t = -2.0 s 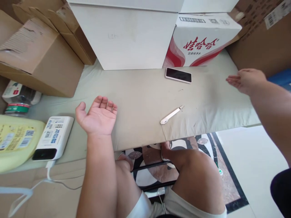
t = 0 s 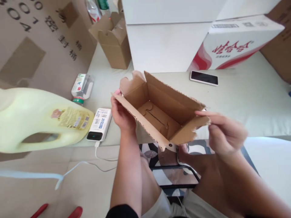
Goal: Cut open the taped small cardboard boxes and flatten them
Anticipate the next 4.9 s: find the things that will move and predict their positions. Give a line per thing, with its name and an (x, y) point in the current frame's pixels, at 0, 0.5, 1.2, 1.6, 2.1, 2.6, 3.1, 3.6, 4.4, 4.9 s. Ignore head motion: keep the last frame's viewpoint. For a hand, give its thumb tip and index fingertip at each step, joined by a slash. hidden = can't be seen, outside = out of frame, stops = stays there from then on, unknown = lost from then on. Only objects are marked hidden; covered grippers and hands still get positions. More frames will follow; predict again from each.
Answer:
small brown cardboard box with printed marks: (159, 112) (160, 107) (161, 110) (163, 113) (161, 112) (146, 79) (171, 97) (154, 113) (155, 112) (156, 112)
white utility knife: (206, 112) (206, 112) (206, 112) (206, 112) (206, 112) (206, 112) (206, 112) (206, 112) (224, 134) (207, 144)
left hand: (111, 98)/(120, 92) (136, 96)/(142, 102) (141, 99)/(149, 94) (142, 101)/(151, 96) (138, 104)/(146, 96) (134, 99)/(138, 97) (163, 114)/(159, 123) (146, 100)/(141, 95) unknown
right hand: (209, 126)/(199, 126) (200, 118)/(212, 98) (202, 119)/(188, 114) (196, 126)/(183, 125) (210, 109)/(200, 102) (199, 121)/(182, 108) (204, 112)/(193, 104) (196, 113)/(186, 109) (227, 141)/(219, 137) (195, 142)/(189, 143)

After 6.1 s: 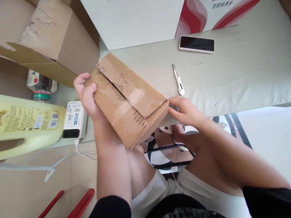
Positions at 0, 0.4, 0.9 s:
small brown cardboard box with printed marks: (127, 99) (122, 103) (144, 82)
left hand: (95, 88)/(84, 81) (80, 89)/(79, 86) (106, 79)/(119, 81)
right hand: (166, 108)/(163, 110) (162, 121)/(150, 113) (169, 109)/(173, 78)

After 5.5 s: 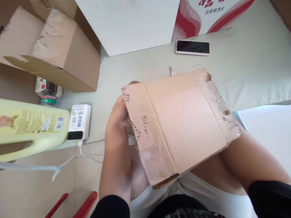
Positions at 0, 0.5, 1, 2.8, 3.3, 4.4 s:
small brown cardboard box with printed marks: (177, 124) (172, 117) (156, 108) outside hidden hidden
left hand: (141, 93)/(138, 92) (141, 97)/(137, 96) (132, 92)/(133, 92) (91, 85)/(115, 81) (78, 94)/(96, 94) (58, 97)/(75, 84)

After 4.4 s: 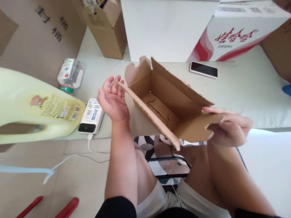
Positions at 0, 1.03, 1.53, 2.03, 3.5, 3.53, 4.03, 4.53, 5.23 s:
small brown cardboard box: hidden (166, 101) (166, 102) (153, 74) (158, 100) stops
white utility knife: (193, 90) (193, 90) (193, 90) (193, 90) (193, 90) (193, 90) (193, 90) (193, 90) (188, 96)
left hand: (96, 87)/(112, 79) (149, 86)/(147, 81) (145, 90)/(153, 83) (133, 87)/(137, 87) (148, 88)/(143, 84) (148, 88)/(143, 84) (147, 92)/(143, 85) (149, 91)/(143, 85) (150, 89)/(143, 85)

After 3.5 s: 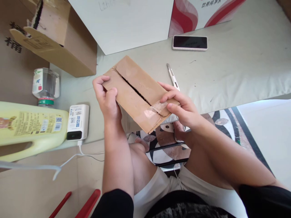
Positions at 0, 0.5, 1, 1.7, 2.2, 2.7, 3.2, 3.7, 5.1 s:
white utility knife: (173, 78) (173, 78) (173, 78) (173, 81) (180, 83) (198, 120) (191, 148) (187, 141) (192, 85)
right hand: (165, 105)/(160, 105) (165, 112)/(153, 114) (167, 114)/(151, 115) (172, 96)/(172, 92) (181, 93)/(172, 85) (189, 119)/(184, 122) (178, 135)/(177, 144) (176, 132)/(175, 141) (186, 89)/(184, 80)

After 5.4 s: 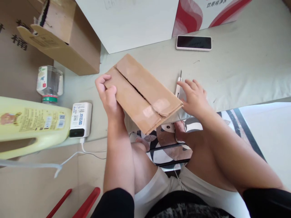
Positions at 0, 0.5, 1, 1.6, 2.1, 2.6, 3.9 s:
small brown cardboard box: (142, 93) (141, 84) (140, 76) (145, 78) (148, 84) (130, 72) outside
left hand: (112, 84)/(107, 80) (112, 84)/(118, 89) (108, 84)/(108, 87) (97, 82)/(119, 79) (109, 83)/(115, 81) (90, 84)/(108, 82) (113, 83)/(114, 81)
right hand: (179, 99)/(176, 84) (170, 101)/(161, 97) (189, 92)/(177, 77) (170, 94)/(173, 80) (189, 81)/(180, 87) (195, 75)/(189, 75) outside

